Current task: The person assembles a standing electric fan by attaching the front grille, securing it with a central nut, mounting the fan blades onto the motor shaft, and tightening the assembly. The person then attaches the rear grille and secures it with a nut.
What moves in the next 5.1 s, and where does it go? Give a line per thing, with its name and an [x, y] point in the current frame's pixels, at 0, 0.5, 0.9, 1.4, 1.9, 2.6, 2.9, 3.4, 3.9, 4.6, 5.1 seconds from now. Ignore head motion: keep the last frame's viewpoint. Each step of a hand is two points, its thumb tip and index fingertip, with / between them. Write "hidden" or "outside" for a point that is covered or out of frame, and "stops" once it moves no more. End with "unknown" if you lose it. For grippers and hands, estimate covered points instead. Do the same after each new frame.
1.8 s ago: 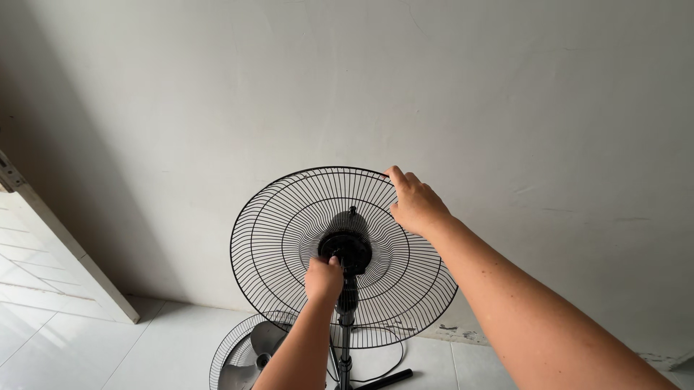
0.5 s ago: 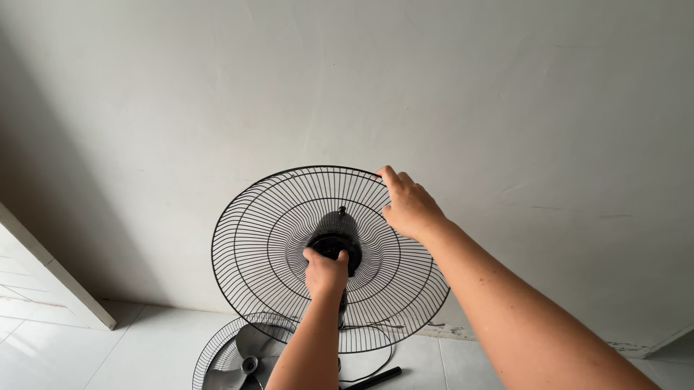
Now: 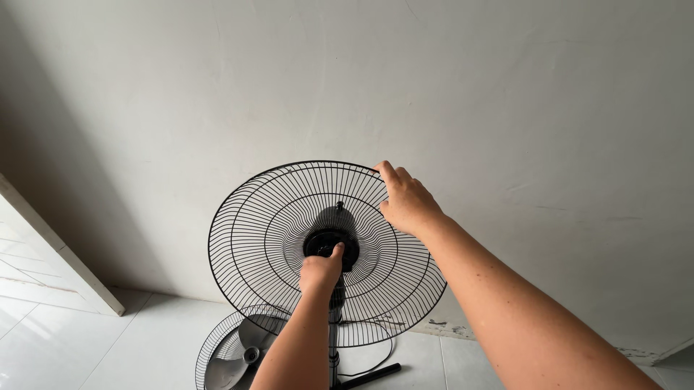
left hand: [341, 245]/[317, 268] [344, 255]/[314, 258] [342, 262]/[314, 248] [341, 250]/[322, 269] [347, 261]/[317, 247] [342, 248]/[323, 267] [346, 255]/[324, 266] [334, 244]/[335, 263] [339, 247]/[328, 255] [342, 254]/[328, 261] [340, 253]/[326, 264]

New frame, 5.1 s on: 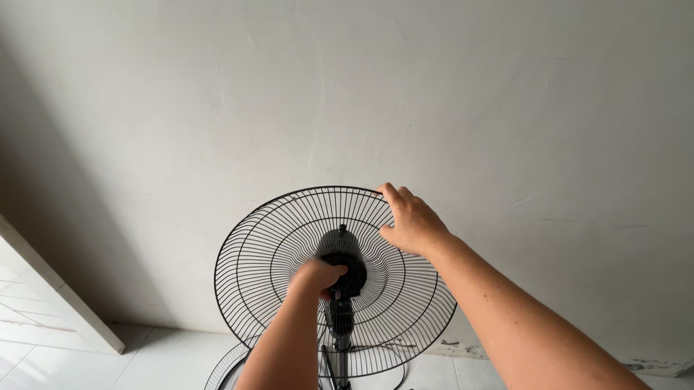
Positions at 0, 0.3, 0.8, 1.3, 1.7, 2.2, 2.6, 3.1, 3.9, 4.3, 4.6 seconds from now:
left hand: [345, 271]/[331, 285] [350, 273]/[331, 285] [350, 283]/[337, 276] [348, 272]/[326, 285] [340, 283]/[331, 270] [344, 268]/[338, 291] [348, 268]/[321, 277] [354, 279]/[324, 279] [344, 270]/[341, 291] [345, 271]/[334, 291] [347, 271]/[328, 285]
right hand: [387, 229]/[382, 193] [388, 231]/[384, 192] [386, 230]/[383, 193] [387, 233]/[380, 195] [386, 233]/[382, 195] [388, 230]/[383, 194] [386, 232]/[383, 192] [382, 213]/[388, 196] [371, 221]/[386, 199] [363, 227]/[383, 202] [366, 228]/[384, 202]

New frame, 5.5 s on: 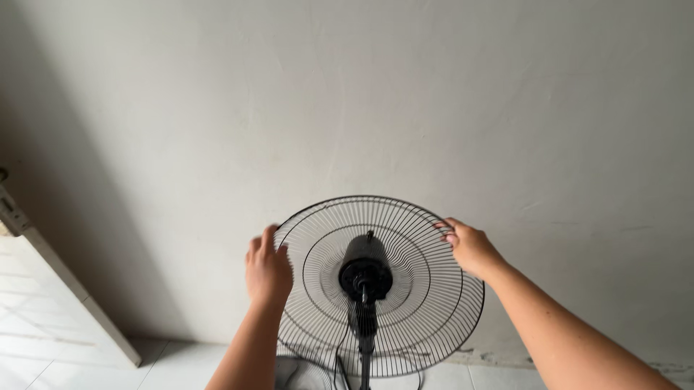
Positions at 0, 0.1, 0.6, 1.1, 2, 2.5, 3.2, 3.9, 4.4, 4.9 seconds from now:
black plastic grille lock nut: [365, 281] [365, 281] [365, 281] [381, 276] [383, 277] [381, 284] [394, 338] stops
left hand: [285, 249]/[277, 228] [292, 238]/[286, 215] [354, 226]/[380, 193] [355, 229]/[384, 191] [359, 233]/[390, 192] [353, 242]/[385, 195] [243, 330]/[246, 318] outside [169, 340]/[178, 330] [220, 328]/[225, 326]
right hand: [448, 232]/[441, 222] [449, 235]/[443, 226] [391, 257]/[411, 279] [372, 272]/[385, 299] [375, 271]/[376, 294] [375, 276]/[384, 297] [309, 308]/[310, 317] [226, 364]/[239, 371] [218, 335]/[221, 336] [273, 341]/[276, 338]

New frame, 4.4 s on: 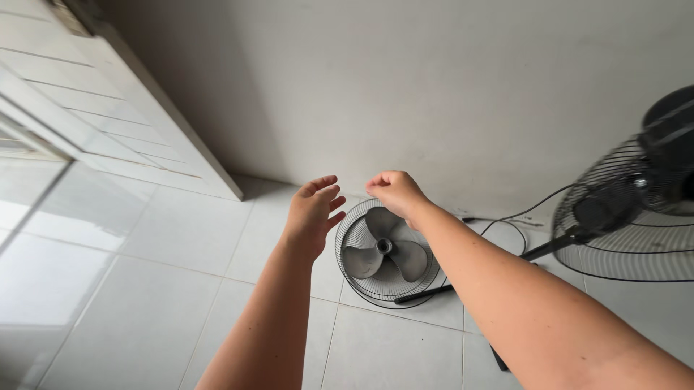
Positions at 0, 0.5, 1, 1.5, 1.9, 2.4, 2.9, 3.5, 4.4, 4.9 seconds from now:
dark three-blade fan propeller: [384, 246] [384, 246] [369, 227] [369, 228] [371, 225] [355, 200] [336, 199] [350, 207] outside outside
left hand: [334, 188]/[335, 179] [338, 179]/[342, 177] [349, 210]/[351, 210] [345, 219]/[348, 219] [339, 213]/[340, 213] [321, 192]/[324, 188] [271, 183]/[277, 178] [332, 212]/[299, 173] outside outside
right hand: [370, 189]/[369, 190] [385, 198]/[387, 196] [378, 230]/[371, 217] [374, 233]/[361, 225] [371, 228]/[361, 219] [355, 212]/[343, 195] [339, 221]/[317, 190] [379, 230]/[344, 186] outside outside

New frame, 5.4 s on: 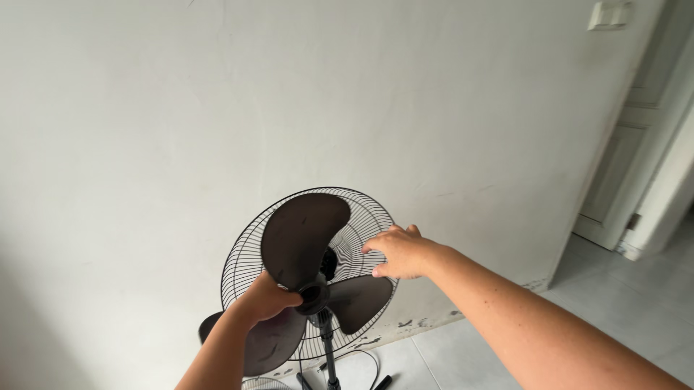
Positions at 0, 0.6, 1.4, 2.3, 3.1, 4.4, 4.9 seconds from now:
dark three-blade fan propeller: [312, 296] [362, 279] [363, 283] [373, 281] [383, 304] [374, 330] [374, 318]
left hand: [299, 301]/[297, 280] [355, 292]/[344, 282] [358, 299]/[362, 296] [358, 302]/[337, 312] [389, 312]/[373, 305] [377, 346]/[366, 334] [377, 333]/[372, 325]
right hand: [375, 277]/[365, 254] [387, 250]/[385, 243] [379, 288]/[374, 287] [389, 280]/[381, 272] [402, 301]/[389, 294] [388, 293]/[380, 285] [372, 282]/[368, 276]

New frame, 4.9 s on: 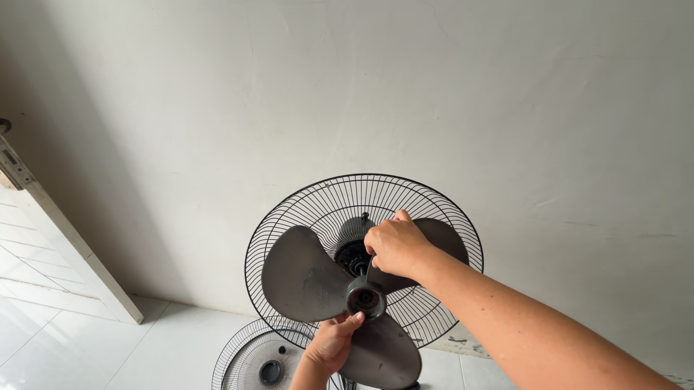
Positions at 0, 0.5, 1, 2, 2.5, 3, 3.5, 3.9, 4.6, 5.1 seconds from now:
dark three-blade fan propeller: [365, 299] [364, 299] [359, 298] [370, 288] [375, 286] [380, 290] [379, 284] [377, 285] stops
left hand: [363, 313]/[367, 301] [363, 312]/[367, 298] [354, 312]/[357, 300] [369, 302]/[374, 293] [375, 300]/[377, 289] [362, 304]/[353, 296] [378, 295]/[364, 273] [372, 294]/[364, 268] [365, 299]/[363, 278] [364, 299]/[360, 271]
right hand: [377, 265]/[375, 257] [372, 263]/[369, 256] [369, 260]/[372, 262] [384, 302]/[400, 298] [384, 296]/[382, 284] [390, 300]/[389, 284] [390, 297]/[388, 284] [386, 299]/[384, 281] [385, 308]/[383, 293] [385, 304]/[386, 286]

